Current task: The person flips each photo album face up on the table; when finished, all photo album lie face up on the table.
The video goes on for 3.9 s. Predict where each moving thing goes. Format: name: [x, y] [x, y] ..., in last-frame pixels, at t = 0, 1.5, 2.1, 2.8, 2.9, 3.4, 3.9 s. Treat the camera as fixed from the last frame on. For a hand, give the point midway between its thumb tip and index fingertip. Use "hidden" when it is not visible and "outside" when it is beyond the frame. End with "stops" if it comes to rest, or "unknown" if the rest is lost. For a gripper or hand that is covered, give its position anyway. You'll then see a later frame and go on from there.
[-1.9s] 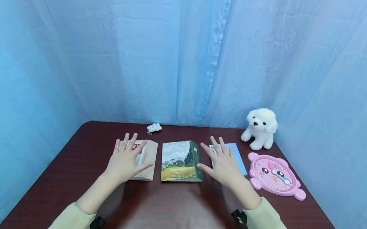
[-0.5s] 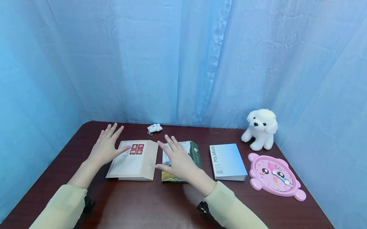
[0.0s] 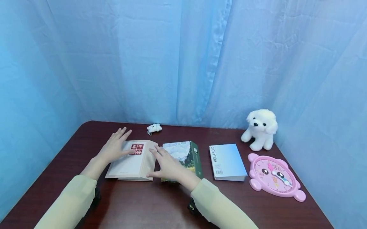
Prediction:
beige photo album with red characters: [132, 160] [134, 160] [135, 159] [135, 159] [136, 159] [140, 153] [143, 143]
left hand: [137, 140] [142, 142] [145, 139] [146, 135] [146, 135] [147, 131] [148, 122]
right hand: [152, 160] [152, 163] [151, 160] [149, 158] [149, 158] [151, 152] [149, 149]

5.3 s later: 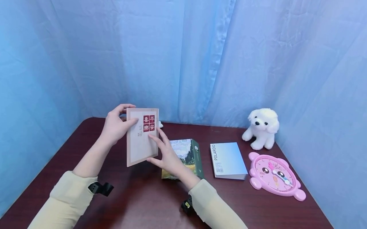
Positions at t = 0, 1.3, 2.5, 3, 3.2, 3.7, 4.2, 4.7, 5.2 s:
beige photo album with red characters: [143, 136] [135, 143] [133, 156] stops
left hand: [140, 112] [129, 121] [132, 139] [133, 141] [133, 142] [133, 144] [137, 141] [154, 140] [172, 140]
right hand: [151, 146] [153, 151] [152, 163] [152, 163] [153, 164] [154, 165] [161, 162] [177, 160] [194, 161]

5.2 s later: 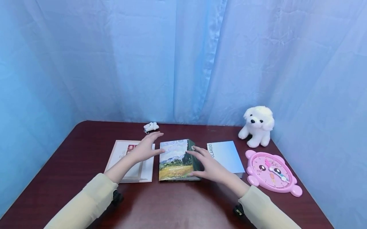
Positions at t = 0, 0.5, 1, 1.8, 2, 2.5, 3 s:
left hand: [167, 141] [180, 144] [185, 144] [186, 145] [187, 145] [187, 142] [189, 136]
right hand: [191, 162] [202, 166] [201, 168] [199, 168] [199, 168] [198, 165] [196, 161]

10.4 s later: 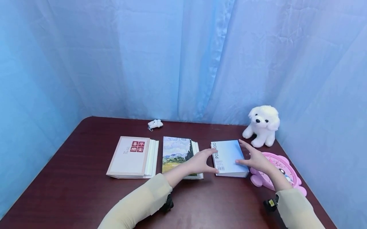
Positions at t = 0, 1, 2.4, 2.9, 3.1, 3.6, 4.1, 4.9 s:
blue Polaroid photo album: [229, 158] [230, 158] [223, 151] [221, 149] [221, 145] [220, 141] [220, 147] [225, 155]
left hand: [220, 160] [217, 162] [223, 146] [221, 140] [222, 137] [220, 134] [216, 138] [217, 147]
right hand: [239, 150] [240, 151] [235, 145] [230, 144] [230, 143] [230, 141] [229, 146] [233, 148]

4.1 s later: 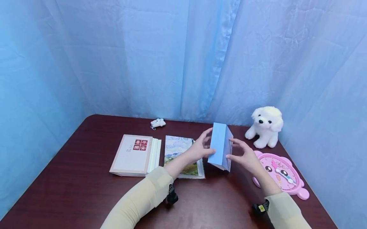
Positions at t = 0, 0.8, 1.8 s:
blue Polaroid photo album: [221, 147] [226, 155] [228, 158]
left hand: [217, 138] [219, 147] [214, 154]

